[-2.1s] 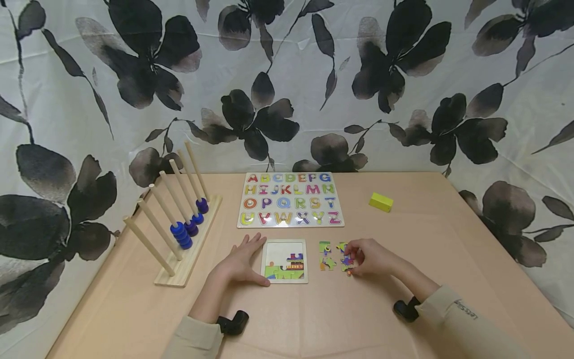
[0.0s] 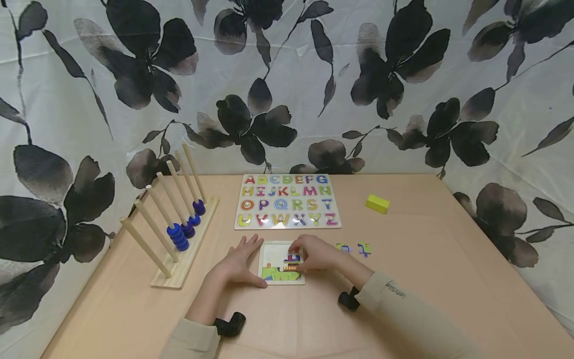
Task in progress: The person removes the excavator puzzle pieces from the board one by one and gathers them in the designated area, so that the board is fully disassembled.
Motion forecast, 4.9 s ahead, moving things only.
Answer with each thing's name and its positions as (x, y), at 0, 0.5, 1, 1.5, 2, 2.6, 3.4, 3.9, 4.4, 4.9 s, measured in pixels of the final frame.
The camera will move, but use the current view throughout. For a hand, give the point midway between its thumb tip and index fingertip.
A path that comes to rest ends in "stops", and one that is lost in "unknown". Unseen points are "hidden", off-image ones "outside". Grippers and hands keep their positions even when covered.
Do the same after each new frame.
purple and red striped jigsaw piece: (292, 261) (292, 262) (292, 261) (295, 259) (311, 256) (339, 251) (365, 260) (368, 262) stops
right hand: (290, 264) (289, 266) (290, 266) (293, 263) (308, 259) (338, 256) (364, 264) (368, 267) (369, 268) (358, 266)

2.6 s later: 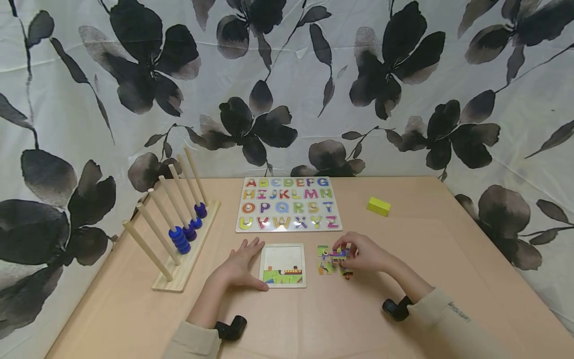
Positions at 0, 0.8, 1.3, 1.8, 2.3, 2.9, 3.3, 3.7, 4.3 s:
purple and red striped jigsaw piece: (338, 255) (364, 264) (368, 266) stops
right hand: (337, 260) (364, 268) (367, 271) (369, 273) (358, 270) (330, 267) (306, 270) (285, 274) (270, 276)

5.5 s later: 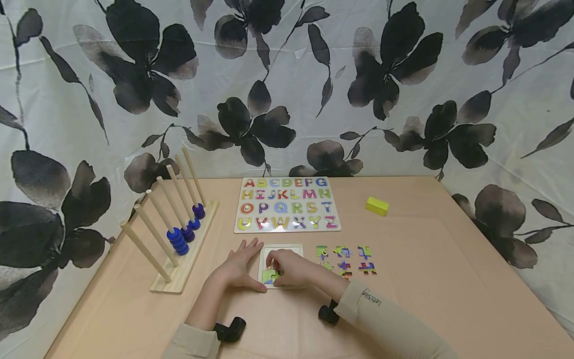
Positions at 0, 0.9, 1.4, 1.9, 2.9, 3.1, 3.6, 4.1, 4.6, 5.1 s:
green jigsaw corner piece with blue triangle: (268, 276) (269, 276) (277, 272) (299, 271) (326, 289) stops
right hand: (269, 278) (269, 280) (277, 273) (301, 272) (327, 293) (327, 292) (324, 289) (307, 281) (282, 277) (279, 281)

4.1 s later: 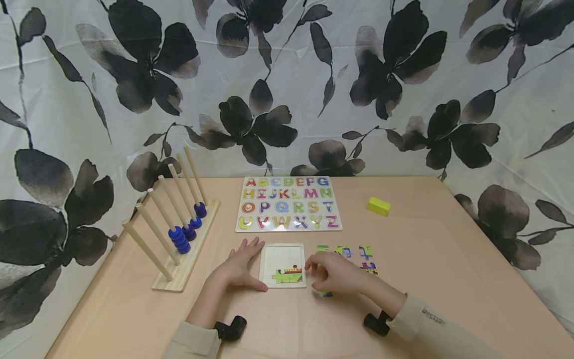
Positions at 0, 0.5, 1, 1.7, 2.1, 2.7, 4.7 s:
green jigsaw edge piece with side tabs: (283, 277) (283, 277) (281, 279) (281, 279) (282, 278) (281, 278) (332, 282)
right hand: (308, 281) (283, 277) (280, 280) (280, 281) (279, 281) (280, 280) (330, 285)

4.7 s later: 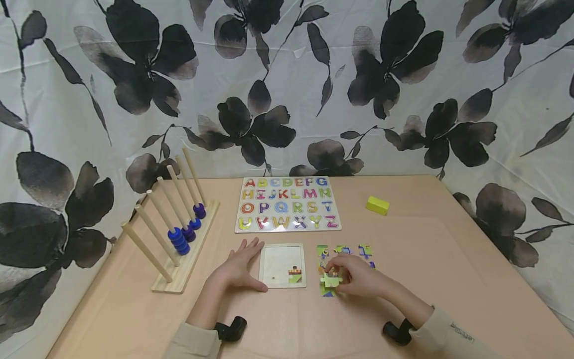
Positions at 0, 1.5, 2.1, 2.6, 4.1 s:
green jigsaw edge piece with side tabs: (332, 281) (350, 288) stops
right hand: (330, 284) (347, 290) (323, 282) (300, 275) (292, 280)

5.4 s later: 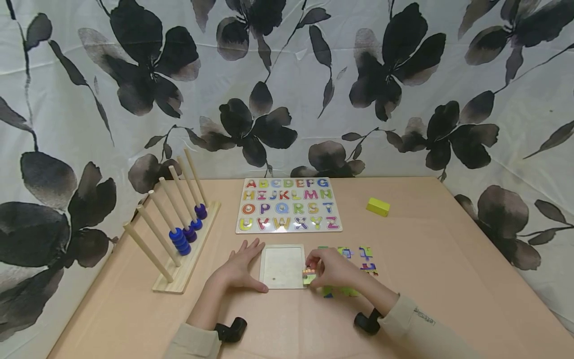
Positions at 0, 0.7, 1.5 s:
green jigsaw corner piece with red stripe: (309, 276) (349, 282) (373, 289)
right hand: (307, 280) (349, 285) (370, 294)

